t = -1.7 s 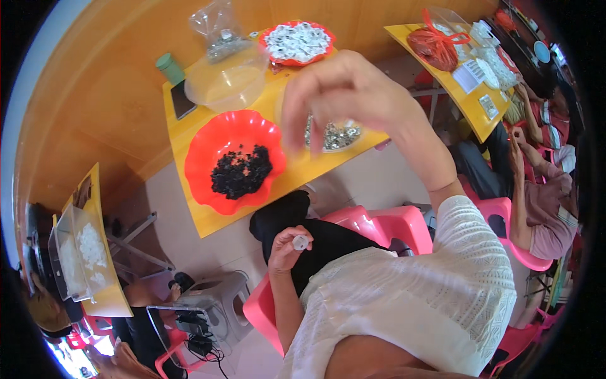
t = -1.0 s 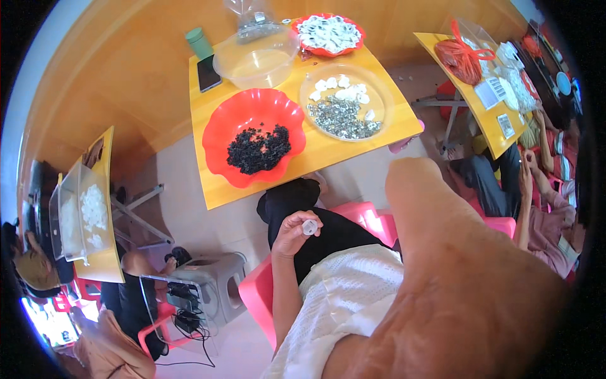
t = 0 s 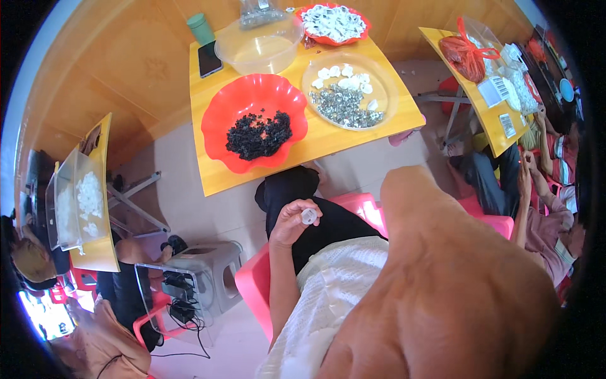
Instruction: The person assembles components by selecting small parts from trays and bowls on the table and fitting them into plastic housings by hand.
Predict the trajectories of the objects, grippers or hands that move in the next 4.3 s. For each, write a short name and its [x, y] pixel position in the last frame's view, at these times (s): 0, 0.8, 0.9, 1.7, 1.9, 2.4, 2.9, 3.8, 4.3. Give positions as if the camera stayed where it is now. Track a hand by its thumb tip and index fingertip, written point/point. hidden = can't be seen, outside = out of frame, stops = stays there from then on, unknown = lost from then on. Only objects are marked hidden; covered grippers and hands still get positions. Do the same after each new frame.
round white plastic housing: [309, 216] [311, 213] [311, 215] [314, 213] [307, 212] [311, 221] [311, 203] [311, 171] [316, 179]
left hand: [299, 216]/[313, 208] [300, 216]/[315, 204] [300, 216]/[315, 204] [305, 213]/[320, 202] [297, 213]/[311, 203] [302, 222]/[316, 211] [303, 214]/[314, 200] [297, 170]/[313, 160] [302, 177]/[317, 168]
right hand: [471, 330]/[461, 363] [510, 320]/[520, 347] unknown

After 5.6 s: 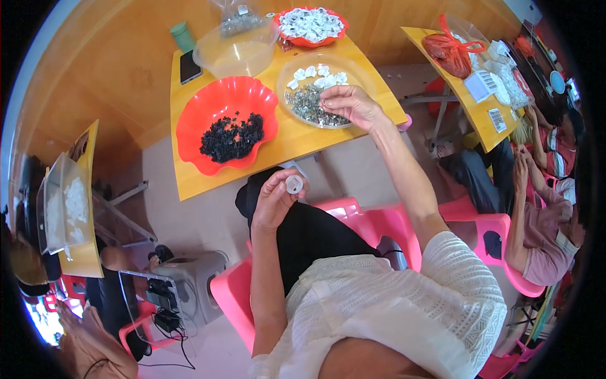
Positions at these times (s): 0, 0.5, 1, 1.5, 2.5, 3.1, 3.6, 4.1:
round white plastic housing: [294, 184] [290, 176] stops
small metal contact: [320, 103] [300, 146] [289, 163] hidden hidden [291, 173] hidden hidden
left hand: [282, 184]/[294, 172] [277, 172]/[289, 160] [281, 181]/[281, 166] [289, 183]/[278, 165] [282, 178]/[281, 165] [283, 181]/[279, 168] [286, 182]/[279, 169] [290, 184]/[281, 171]
right hand: [329, 101]/[323, 95] [306, 141]/[300, 138] [294, 162]/[291, 162] [292, 176]/[290, 173] [298, 176]/[296, 173] [300, 172]/[295, 170] [300, 176]/[297, 175] [298, 176]/[300, 174]

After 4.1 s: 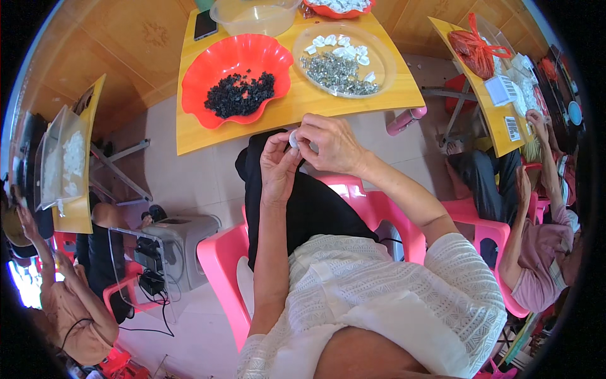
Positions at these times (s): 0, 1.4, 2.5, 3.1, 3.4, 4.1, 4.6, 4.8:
round white plastic housing: [294, 139] [290, 145] [299, 152] [290, 143] [284, 153] [288, 155] stops
left hand: [295, 149]/[288, 134] [285, 149]/[282, 139] [293, 151]/[293, 143] [287, 148]/[285, 139] [279, 149]/[280, 145] [284, 152]/[284, 146] stops
right hand: [305, 141]/[307, 140] [296, 143]/[294, 142] [302, 146]/[303, 142] [297, 138]/[295, 136] [292, 126]/[290, 125] [253, 65]/[251, 65] [249, 77]/[247, 71] [248, 79]/[246, 72]

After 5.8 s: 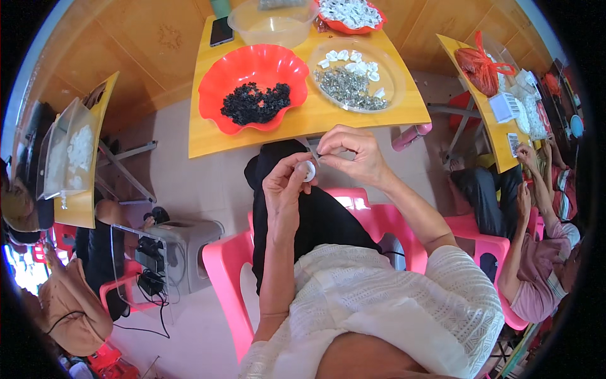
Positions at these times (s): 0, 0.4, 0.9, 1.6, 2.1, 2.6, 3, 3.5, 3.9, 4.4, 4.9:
round white plastic housing: [307, 171] [306, 178] [301, 182] [305, 183] [303, 183] [306, 186] [304, 192] [301, 191] [301, 192] [293, 185] [298, 178]
small black plastic piece: [319, 156] [313, 163] [312, 166] [318, 170] [323, 157] [317, 168] [314, 174] [309, 175] [309, 174] [310, 167] [314, 169]
left hand: [302, 164]/[308, 155] [312, 167]/[314, 166] [309, 171]/[309, 169] [315, 174]/[315, 172] [313, 173]/[314, 170] [308, 169]/[314, 170] [305, 173]/[313, 175] [300, 171]/[307, 175] [301, 173]/[308, 175] [304, 173]/[303, 171] [308, 172]/[307, 167]
right hand: [325, 157]/[326, 150] [325, 167]/[322, 162] [325, 165]/[320, 159] [325, 170]/[322, 166] [331, 154]/[322, 152] [324, 165]/[318, 164] [320, 174]/[317, 172] [315, 174]/[314, 168] [318, 174]/[315, 170] [316, 166]/[317, 164] [320, 166]/[319, 169]

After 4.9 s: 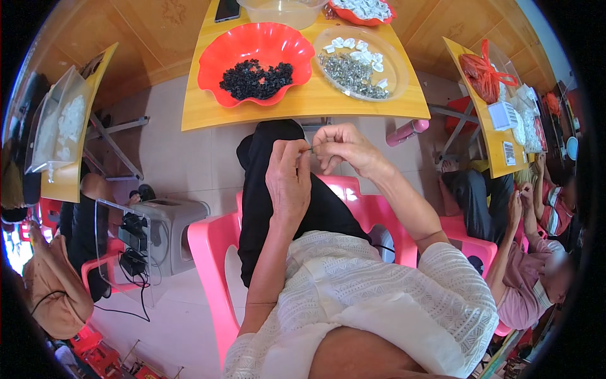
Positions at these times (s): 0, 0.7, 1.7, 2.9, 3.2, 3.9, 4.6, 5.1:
round white plastic housing: [294, 158] [301, 150] [310, 144] [311, 148] stops
left hand: [305, 152]/[305, 148] [291, 146]/[300, 138] [307, 147]/[306, 139] [306, 151]/[305, 143] [305, 156]/[303, 148] stops
right hand: [318, 148]/[317, 151] [315, 148]/[316, 147] [319, 143]/[322, 141] [316, 145]/[317, 137] [317, 149]/[315, 141] [315, 152]/[315, 143] [315, 154]/[318, 148] [315, 153]/[319, 148]

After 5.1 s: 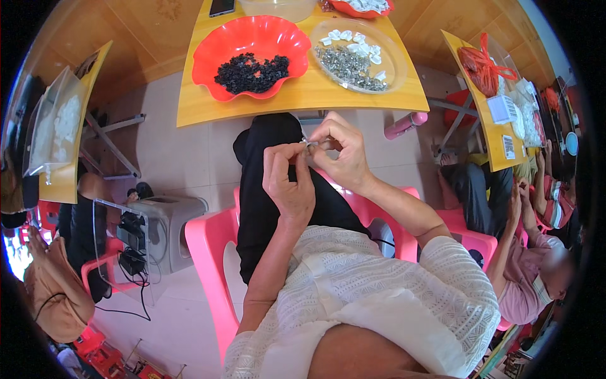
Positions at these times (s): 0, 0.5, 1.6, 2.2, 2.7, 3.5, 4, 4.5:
left hand: [302, 150]/[301, 148] [297, 149]/[295, 145] [293, 158]/[290, 154] [296, 156]/[294, 151] [302, 158]/[302, 153] [307, 161]/[307, 158] [300, 158]/[293, 157] [304, 163]/[295, 163]

